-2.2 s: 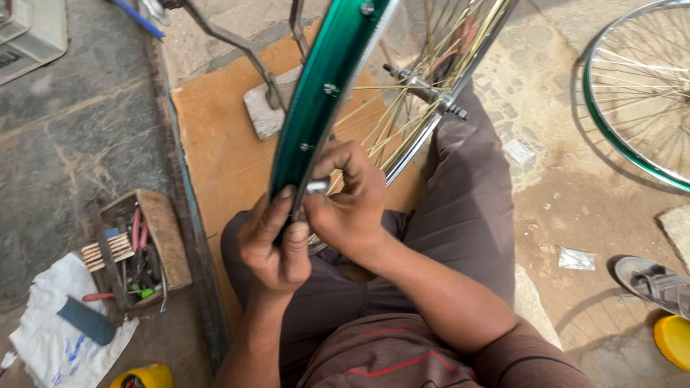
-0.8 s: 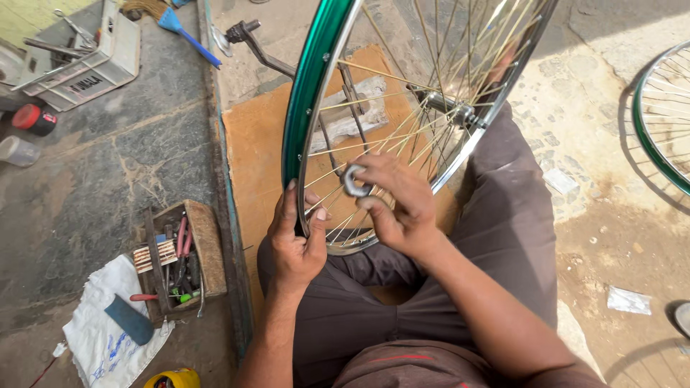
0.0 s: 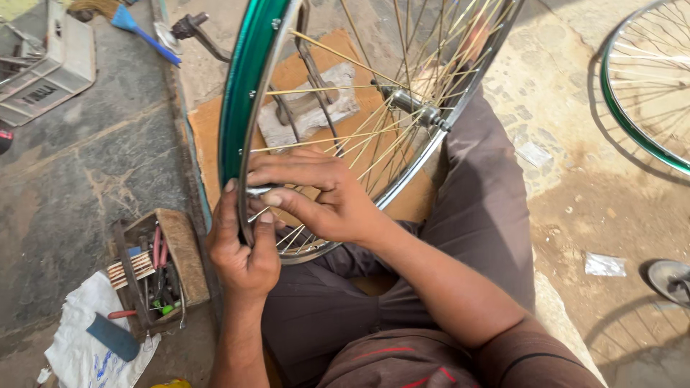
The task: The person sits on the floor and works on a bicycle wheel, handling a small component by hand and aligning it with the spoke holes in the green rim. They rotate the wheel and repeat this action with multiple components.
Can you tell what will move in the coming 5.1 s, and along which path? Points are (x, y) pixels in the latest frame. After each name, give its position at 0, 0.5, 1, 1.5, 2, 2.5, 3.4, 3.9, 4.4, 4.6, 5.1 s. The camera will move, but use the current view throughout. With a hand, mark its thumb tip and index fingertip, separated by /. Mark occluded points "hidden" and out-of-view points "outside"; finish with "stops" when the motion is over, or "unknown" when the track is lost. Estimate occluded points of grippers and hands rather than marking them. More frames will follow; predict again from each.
bicycle wheel with green rim: (399, 100) (409, 90) (401, 104) (395, 101) (400, 102) (384, 127) hidden hidden hidden (405, 107) (381, 108)
round metal spoke wrench: (260, 192) (256, 177) (260, 180) (267, 174) (264, 190) (255, 175) hidden hidden (257, 209) (248, 190) (250, 189)
left hand: (263, 214)/(233, 178) (262, 210)/(223, 179) (264, 208)/(229, 175) (265, 207)/(242, 175) (271, 217)/(239, 191) (260, 220)/(218, 186) unknown
right hand: (268, 200)/(256, 179) (261, 190)/(245, 144) (272, 209)/(265, 177) (271, 190)/(258, 149) (267, 209)/(259, 173) (261, 198)/(255, 157) unknown

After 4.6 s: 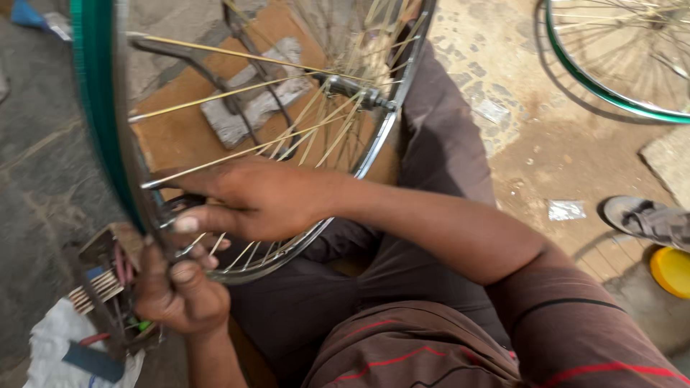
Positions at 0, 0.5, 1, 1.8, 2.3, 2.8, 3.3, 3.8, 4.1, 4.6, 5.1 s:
bicycle wheel with green rim: (340, 88) (308, 94) (322, 77) (294, 92) (283, 137) (311, 78) (317, 69) (318, 94) (304, 79) (308, 91) (311, 98)
round metal spoke wrench: (181, 209) (187, 207) (194, 165) (159, 176) (125, 180) (170, 177) (189, 178) (170, 194) (182, 188) (184, 195) (198, 197)
left hand: (184, 266)/(173, 223) (188, 255)/(159, 221) (223, 234)/(173, 207) (152, 259)/(134, 200) (134, 255)/(109, 203) (161, 247)/(130, 201) (180, 250)/(148, 203) (173, 247)/(148, 202) (186, 251)/(157, 207) (180, 254)/(156, 210) (187, 248)/(164, 206)
right hand: (193, 229)/(165, 194) (197, 221)/(173, 177) (206, 174)/(195, 149) (159, 187)/(129, 154) (146, 189)/(135, 166) (157, 190)/(148, 160) (181, 195)/(163, 146) (189, 201)/(159, 159) (189, 194)/(158, 148) (192, 203)/(174, 165) (207, 210)/(186, 170)

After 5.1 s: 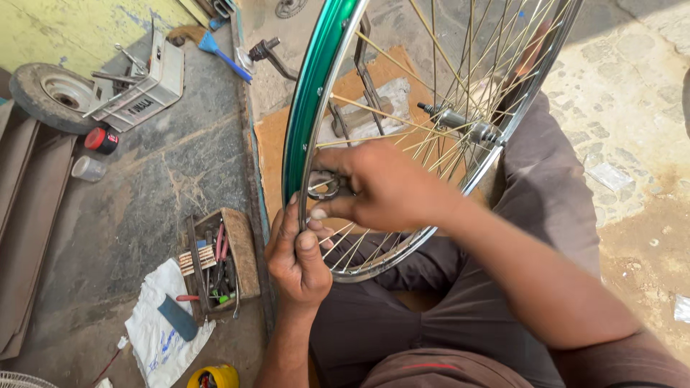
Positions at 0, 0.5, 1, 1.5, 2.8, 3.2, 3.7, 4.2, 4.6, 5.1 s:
bicycle wheel with green rim: (448, 120) (464, 120) (474, 104) (475, 113) (448, 114) (450, 107) (469, 99) (471, 107) (462, 117) (476, 99)
round metal spoke wrench: (322, 185) (336, 178) (356, 126) (316, 158) (301, 175) (313, 174) (315, 168) (293, 178) (297, 176) (304, 162)
left hand: (307, 227)/(298, 187) (315, 226)/(307, 184) (335, 220)/(304, 180) (317, 214)/(299, 165) (289, 232)/(274, 187) (297, 235)/(283, 186) (294, 233)/(274, 183) (288, 237)/(263, 188) (280, 228)/(260, 180) (292, 227)/(265, 177)
right hand: (327, 198)/(319, 160) (339, 187)/(332, 149) (361, 164)/(355, 123) (326, 156)/(322, 151) (299, 205)/(296, 166) (307, 188)/(293, 167) (310, 200)/(305, 144) (298, 200)/(291, 138) (301, 189)/(303, 139) (300, 198)/(304, 156)

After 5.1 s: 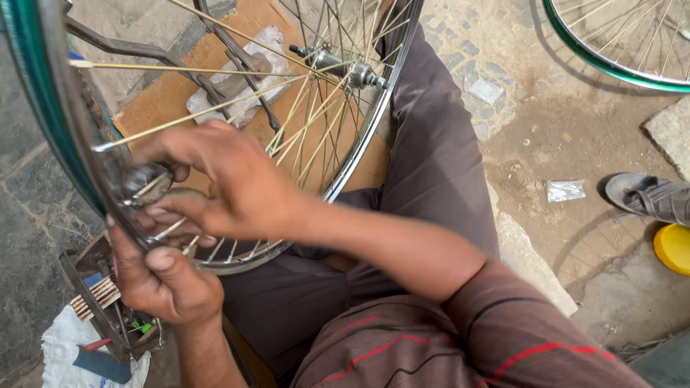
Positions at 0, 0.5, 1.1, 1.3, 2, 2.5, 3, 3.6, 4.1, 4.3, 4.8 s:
bicycle wheel with green rim: (329, 65) (314, 77) (300, 92) (299, 80) (309, 82) (320, 77) (314, 79) (316, 75) (316, 87) (315, 85) (310, 78)
round metal spoke wrench: (146, 183) (180, 190) (160, 197) (165, 182) (165, 194) (190, 193) (170, 198) (170, 153) (159, 158) (164, 154) (152, 162)
left hand: (160, 260)/(111, 211) (185, 251)/(152, 207) (184, 251)/(154, 211) (175, 244)/(144, 204) (189, 251)/(152, 211) (187, 252)/(154, 212) (181, 254)/(147, 214) (191, 250)/(158, 214) (181, 249)/(147, 213) (183, 246)/(148, 210) (179, 256)/(142, 222)
right hand: (158, 225)/(139, 177) (177, 211)/(147, 165) (168, 210)/(164, 166) (185, 221)/(161, 183) (178, 207)/(164, 161) (198, 201)/(181, 169) (181, 202)/(179, 181) (168, 146)/(165, 129) (171, 160)/(151, 132) (168, 188)/(155, 161) (161, 203)/(138, 152)

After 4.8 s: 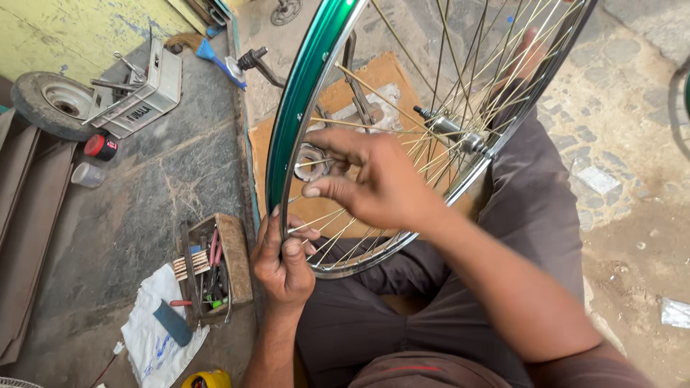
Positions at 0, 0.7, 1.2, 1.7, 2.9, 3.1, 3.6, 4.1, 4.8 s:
bicycle wheel with green rim: (442, 127) (432, 138) (427, 140) (427, 141) (440, 134) (440, 128) (442, 136) (443, 138) (466, 128)
round metal spoke wrench: (310, 163) (346, 193) (314, 207) (304, 212) (308, 210) (312, 208) (312, 208) (319, 217) (339, 213)
left hand: (294, 240)/(280, 205) (304, 230)/(283, 198) (298, 244)/(290, 200) (298, 241)/(288, 200) (295, 245)/(282, 205) (301, 246)/(286, 204) (303, 246)/(291, 204) (305, 249)/(293, 208) (326, 246)/(314, 210)
right hand: (307, 195)/(303, 153) (337, 202)/(349, 174) (309, 215)/(303, 180) (314, 228)/(309, 198) (311, 231)/(301, 189) (303, 221)/(301, 186) (321, 216)/(322, 201) (324, 232)/(320, 196) (341, 225)/(339, 192)

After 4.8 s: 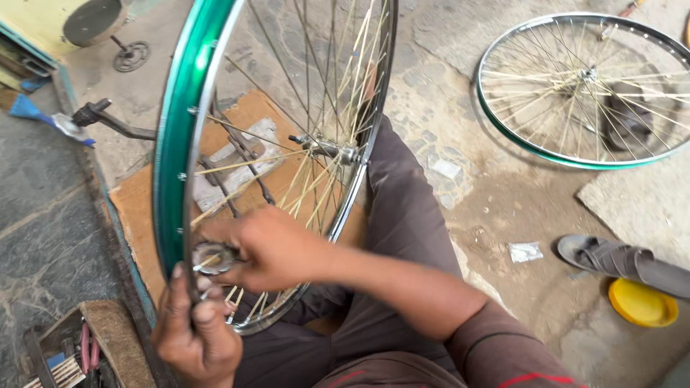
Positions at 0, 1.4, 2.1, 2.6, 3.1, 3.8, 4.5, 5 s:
bicycle wheel with green rim: (318, 148) (312, 150) (325, 172) (315, 171) (312, 176) (284, 165) (301, 155) (298, 157)
round metal spoke wrench: (212, 258) (232, 258) (247, 273) (232, 273) (213, 279) (184, 289) (182, 271) (176, 249)
left hand: (205, 298)/(183, 262) (222, 299)/(202, 265) (230, 305)/(215, 271) (213, 314)/(197, 282) (214, 326)/(195, 293) (174, 330)/(152, 292) (186, 321)/(152, 283) (153, 313)/(94, 286)
right hand: (218, 269)/(207, 235) (213, 290)/(209, 258) (251, 277)/(235, 267) (236, 298)/(221, 279) (227, 294)/(233, 285) (188, 296)/(167, 253) (182, 269)/(183, 253) (175, 275)/(175, 236)

